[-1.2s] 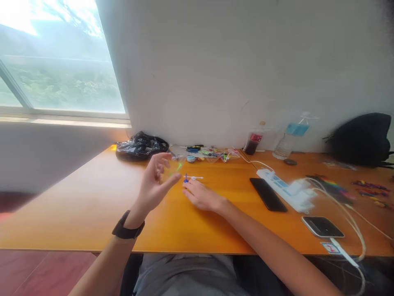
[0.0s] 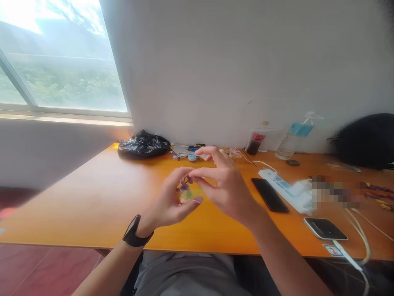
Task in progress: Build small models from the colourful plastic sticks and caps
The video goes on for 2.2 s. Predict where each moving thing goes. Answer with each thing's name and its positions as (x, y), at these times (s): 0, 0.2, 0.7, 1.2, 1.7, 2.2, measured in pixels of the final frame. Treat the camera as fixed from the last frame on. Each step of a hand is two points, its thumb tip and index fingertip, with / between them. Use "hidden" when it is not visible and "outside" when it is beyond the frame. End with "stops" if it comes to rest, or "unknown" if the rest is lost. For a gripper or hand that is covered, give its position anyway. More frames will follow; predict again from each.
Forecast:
clear plastic container with green pieces: (188, 192) (186, 190) (181, 173) (182, 175) (178, 183) (178, 175)
blue stick-and-cap model: (185, 185) (182, 190) (172, 180) (173, 184) (173, 183) hidden
white stick-and-cap model: (195, 177) (195, 177) (195, 176) (202, 157) (188, 168) (175, 178)
left hand: (201, 197)/(200, 176) (198, 193)/(196, 174) (186, 179)/(183, 163) (188, 180)/(184, 163) (187, 184)/(189, 168) (188, 179)/(180, 159)
right hand: (199, 175)/(192, 179) (198, 170)/(192, 173) (197, 177)/(202, 181) (214, 156)/(213, 159) (182, 169)/(182, 180) (185, 177)/(187, 180)

